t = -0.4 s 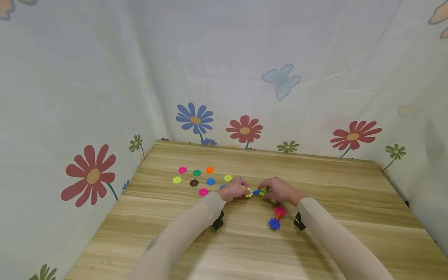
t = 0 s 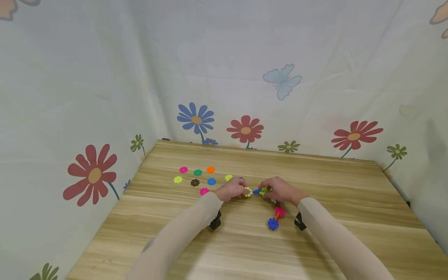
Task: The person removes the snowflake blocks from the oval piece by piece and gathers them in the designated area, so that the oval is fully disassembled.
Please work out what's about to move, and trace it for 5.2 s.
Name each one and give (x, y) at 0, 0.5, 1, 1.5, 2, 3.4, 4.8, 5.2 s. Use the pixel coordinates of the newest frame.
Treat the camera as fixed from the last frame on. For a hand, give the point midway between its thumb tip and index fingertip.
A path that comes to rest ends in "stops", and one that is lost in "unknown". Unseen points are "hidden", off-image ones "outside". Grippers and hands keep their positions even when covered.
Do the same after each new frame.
yellow-green snowflake block: (248, 192) (241, 188) (237, 185) (237, 191) stops
left hand: (245, 190) (239, 186) (235, 185) (235, 191) (236, 192) (239, 186) (248, 194) (247, 195)

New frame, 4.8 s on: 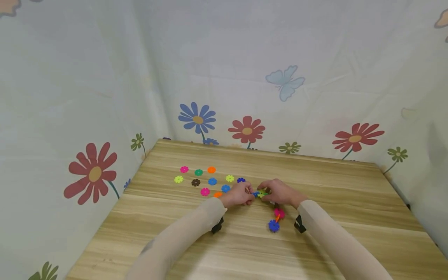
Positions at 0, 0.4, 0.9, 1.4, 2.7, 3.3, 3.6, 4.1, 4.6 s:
light blue snowflake block: (255, 194) (255, 195) (255, 194) (254, 194) (255, 195) (252, 193) (248, 194) (240, 198) (235, 201)
left hand: (248, 195) (248, 195) (249, 195) (251, 195) (251, 194) (248, 193) (244, 194) (237, 195) (233, 200)

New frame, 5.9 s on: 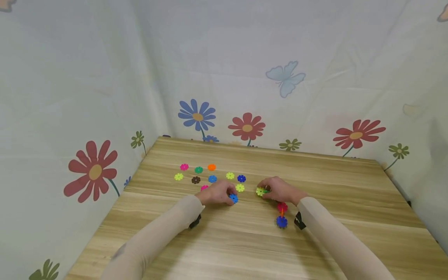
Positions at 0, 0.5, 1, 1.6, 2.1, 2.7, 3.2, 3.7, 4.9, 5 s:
left hand: (231, 199) (233, 196) (245, 193) (250, 194) stops

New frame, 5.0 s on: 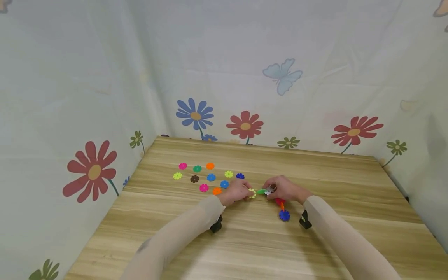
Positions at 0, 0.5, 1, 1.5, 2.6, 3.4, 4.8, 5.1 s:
bright green snowflake block: (260, 191) (261, 190) (261, 190) (260, 190) (255, 187) (254, 186) (243, 183) (233, 183)
white snowflake block: (268, 191) (268, 190) (267, 190) (266, 190) (261, 187) stops
left hand: (249, 191) (244, 190) (243, 194) (244, 195) (249, 189) (250, 186) (241, 184) (232, 182)
right hand: (259, 193) (258, 191) (258, 191) (258, 190) (254, 188) (253, 186) (256, 188) (256, 188)

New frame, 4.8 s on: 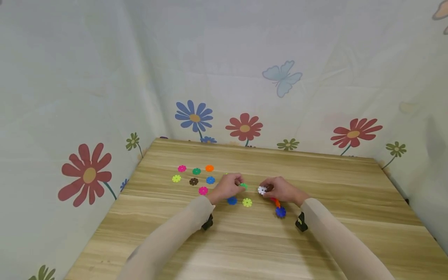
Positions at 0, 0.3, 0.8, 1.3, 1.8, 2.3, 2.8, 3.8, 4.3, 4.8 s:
bright green snowflake block: (243, 185) (233, 185) (215, 185) (196, 189) (192, 195) stops
left hand: (240, 186) (231, 185) (212, 183) (193, 185) (189, 192) (189, 190) (204, 184) (246, 188) (251, 190) (249, 188)

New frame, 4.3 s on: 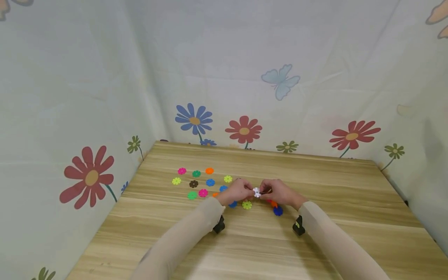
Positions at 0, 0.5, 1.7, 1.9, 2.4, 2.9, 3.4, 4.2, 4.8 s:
white snowflake block: (257, 192) (255, 192) (253, 193) (252, 193) (252, 192) (251, 192) (246, 190) (240, 186) (221, 204)
left hand: (250, 192) (249, 190) (249, 191) (249, 191) (250, 191) (247, 191) (244, 187) (237, 183) (219, 201)

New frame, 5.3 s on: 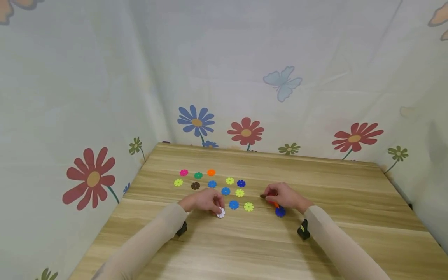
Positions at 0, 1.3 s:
left hand: (218, 208) (254, 192)

